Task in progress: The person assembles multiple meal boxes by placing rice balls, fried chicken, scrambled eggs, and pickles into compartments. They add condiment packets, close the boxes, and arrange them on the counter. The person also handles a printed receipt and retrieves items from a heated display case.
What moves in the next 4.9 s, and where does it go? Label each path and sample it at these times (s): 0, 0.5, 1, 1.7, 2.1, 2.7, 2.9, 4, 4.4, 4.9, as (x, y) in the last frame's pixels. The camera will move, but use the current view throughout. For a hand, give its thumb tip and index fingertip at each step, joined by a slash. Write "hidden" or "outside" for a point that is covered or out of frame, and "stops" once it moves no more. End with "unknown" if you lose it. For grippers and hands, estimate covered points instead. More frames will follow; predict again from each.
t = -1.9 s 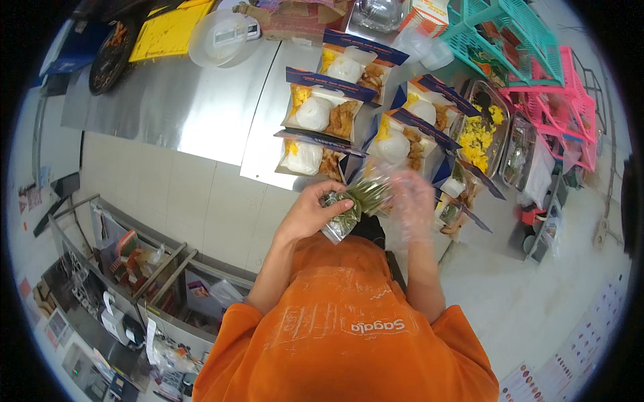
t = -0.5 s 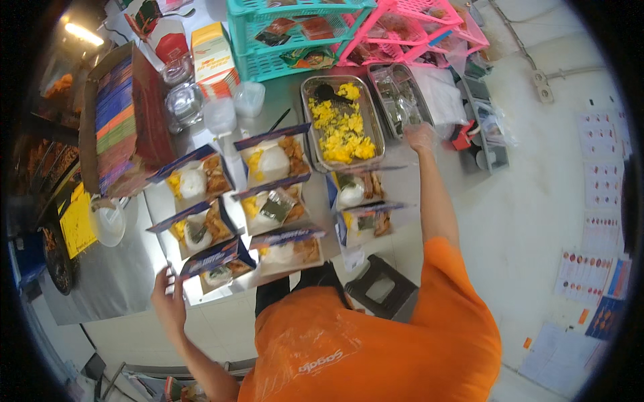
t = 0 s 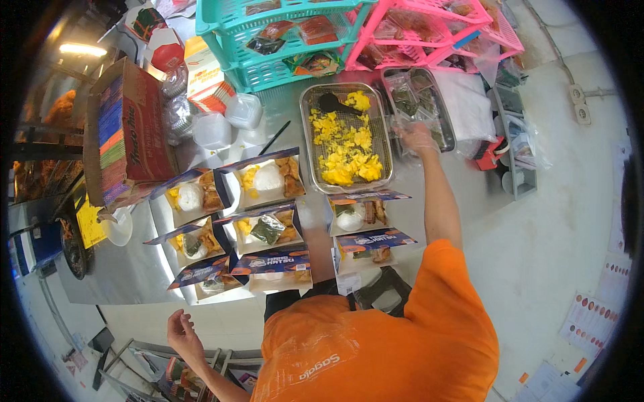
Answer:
green seaweed packet: (404, 131) (380, 185) (223, 243) (193, 198) stops
green seaweed packet: hidden hidden (403, 128) (279, 174) (272, 181) stops
bunch of brown sauce packets: hidden hidden hidden hidden hidden hidden hidden (453, 102) (443, 154) (450, 18)
left hand: (181, 315)/(182, 311) (281, 263)/(260, 232) (211, 245)/(209, 237) (164, 226)/(165, 220) (374, 312)/(373, 305) (346, 265)/(346, 270) (353, 259)/(352, 263) (435, 147)/(415, 127) (445, 151)/(433, 133) (471, 32)/(460, 19)
right hand: (400, 128)/(411, 127) (381, 166)/(384, 164) (406, 127)/(412, 126) (285, 198)/(289, 185) (389, 201)/(413, 155) (448, 12)/(437, 0) (444, 15)/(433, 5) (460, 80)/(447, 70) (459, 153)/(456, 132) (460, 32)/(454, 24)

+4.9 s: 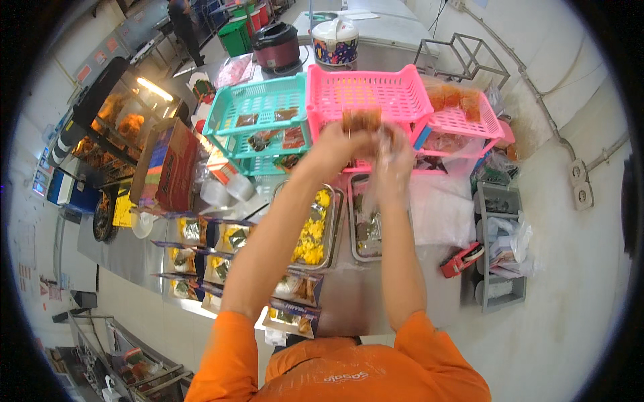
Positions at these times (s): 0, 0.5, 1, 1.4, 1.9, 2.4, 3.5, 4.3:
bunch of brown sauce packets: (360, 123) (382, 116) (337, 192) (230, 337) (244, 337) hidden hidden hidden
left hand: (368, 134)/(371, 121) (368, 111)/(366, 105) (319, 194)/(324, 186) (232, 333)/(231, 329) (248, 342)/(248, 335) (224, 322)/(219, 312) (299, 291)/(296, 286) (208, 389)/(210, 383)
right hand: (375, 135)/(378, 126) (401, 101)/(385, 103) (360, 177)/(355, 177) (285, 331)/(288, 319) (270, 305)/(275, 298) (333, 289)/(339, 285) (297, 279)/(304, 277) (175, 380)/(166, 364)

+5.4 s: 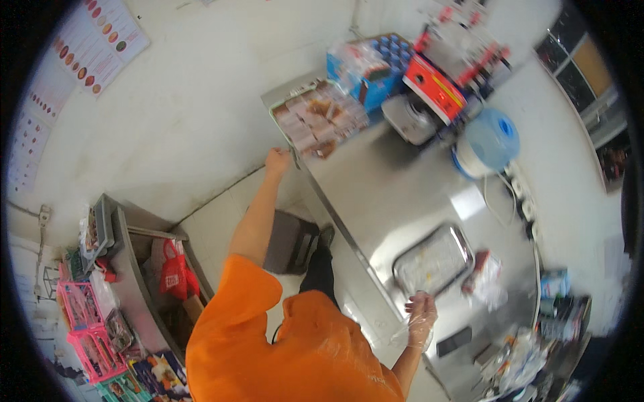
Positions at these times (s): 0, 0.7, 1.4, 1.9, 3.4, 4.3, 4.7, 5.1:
large bunch of brown sauce packets: hidden hidden (312, 108) (301, 84) (73, 358) (86, 364) stops
brown sauce packet: hidden hidden hidden hidden hidden (86, 385) outside outside
brown sauce packet: hidden hidden hidden hidden hidden (85, 339) (123, 381) outside
left hand: (290, 152)/(281, 148) (301, 115)/(301, 110) (306, 113)/(311, 107) (305, 93)/(304, 85) (68, 364)/(69, 360) (83, 387)/(85, 389) outside outside
right hand: (419, 295)/(416, 294) (390, 198)/(391, 202) (385, 207)/(388, 210) (370, 157)/(361, 163) (64, 355)/(72, 355) (79, 340)/(78, 338) (119, 386)/(125, 385) (158, 400)/(159, 400)

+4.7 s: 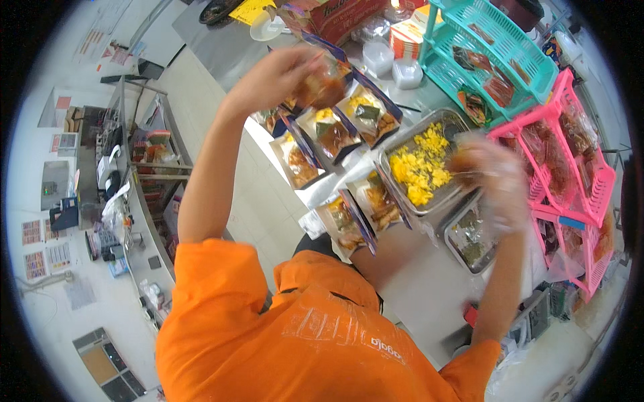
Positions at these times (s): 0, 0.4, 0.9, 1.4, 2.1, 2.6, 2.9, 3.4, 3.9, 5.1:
brown sauce packet: (322, 88) (336, 69) (331, 64) (331, 64) (331, 64) (331, 64) (331, 64) hidden hidden hidden
brown sauce packet: (466, 163) (378, 115) stops
brown sauce packet: hidden hidden (597, 171) (590, 183) (288, 125) (271, 104) stops
orange sauce packet: hidden hidden hidden hidden hidden hidden hidden hidden (599, 271) (297, 272)
left hand: (318, 65)/(323, 66) (322, 55)/(331, 49) (233, 111)/(235, 112) (235, 217)/(233, 215) (282, 163)/(283, 158) (274, 123)/(282, 112) (252, 138)/(252, 135) (285, 220)/(282, 218) (317, 232)/(314, 231) (292, 269)/(299, 265)
right hand: (474, 151)/(464, 146) (387, 131)/(396, 122) (590, 201)/(592, 205) (592, 176)/(591, 189) (297, 114)/(301, 121) (349, 152)/(359, 152) (496, 259)/(496, 258) (599, 242)/(600, 249) (599, 278)/(605, 268) (301, 275)/(308, 276)

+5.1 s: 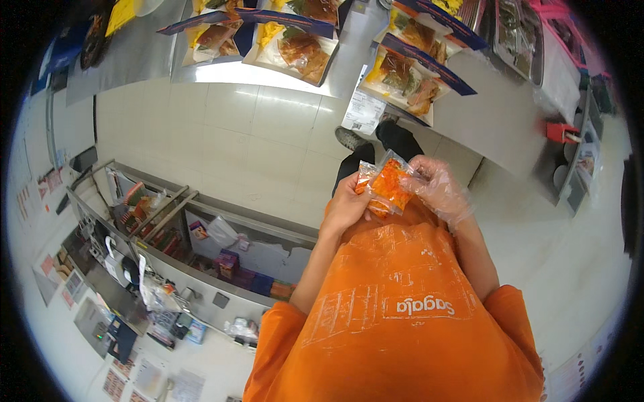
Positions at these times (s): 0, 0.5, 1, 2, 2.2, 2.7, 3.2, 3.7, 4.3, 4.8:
orange sauce packet: (391, 183) (402, 113) (406, 105) (413, 89) stops
orange sauce packet: hidden (383, 179) (421, 98) (418, 37) stops
orange sauce packet: (373, 202) (373, 205) (372, 171) (398, 151) (397, 153) (352, 157) (410, 210) (405, 180) (400, 199) (390, 199)
left hand: (377, 188)/(379, 178) (373, 178)/(380, 171) (377, 155)/(375, 141) (400, 146)/(399, 140) (397, 155)/(397, 138) (356, 169)/(360, 148) (271, 190)/(267, 187) (269, 155)/(277, 158) (277, 161)/(279, 159) (261, 165)/(263, 165)
right hand: (400, 183)/(406, 178) (415, 118)/(420, 115) (433, 107)/(430, 98) (470, 87)/(469, 84) (444, 99)/(447, 99) (362, 157)/(366, 154) (410, 206)/(414, 212) (408, 179)/(412, 186) (407, 200)/(410, 194) (400, 191)/(400, 194)

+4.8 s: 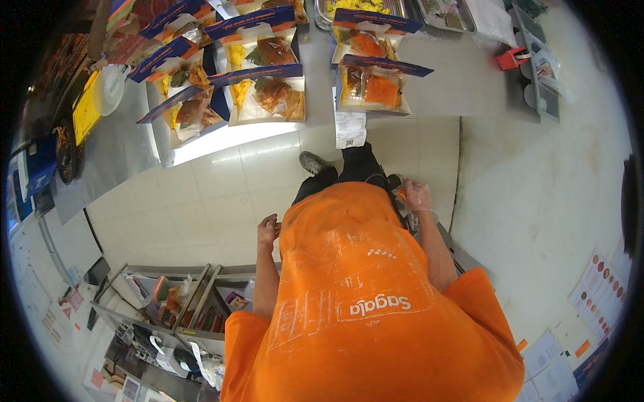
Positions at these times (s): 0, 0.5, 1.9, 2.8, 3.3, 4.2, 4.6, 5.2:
orange sauce packet: (401, 193) (379, 88) (352, 171) (316, 213) (317, 214) (315, 217) (324, 222) (319, 208)
left hand: (275, 216)/(277, 215) (277, 207)/(279, 204) (327, 190)/(332, 177) (317, 216)/(314, 200) (314, 213)/(315, 203) (302, 198)/(305, 198) (317, 206)/(317, 201) (307, 201)/(306, 193)
right hand: (407, 182)/(408, 185) (381, 99)/(382, 85) (342, 162)/(343, 162) (315, 209)/(315, 207) (316, 206)/(322, 208) (323, 200)/(325, 199) (319, 203)/(325, 203) (322, 189)/(327, 191)

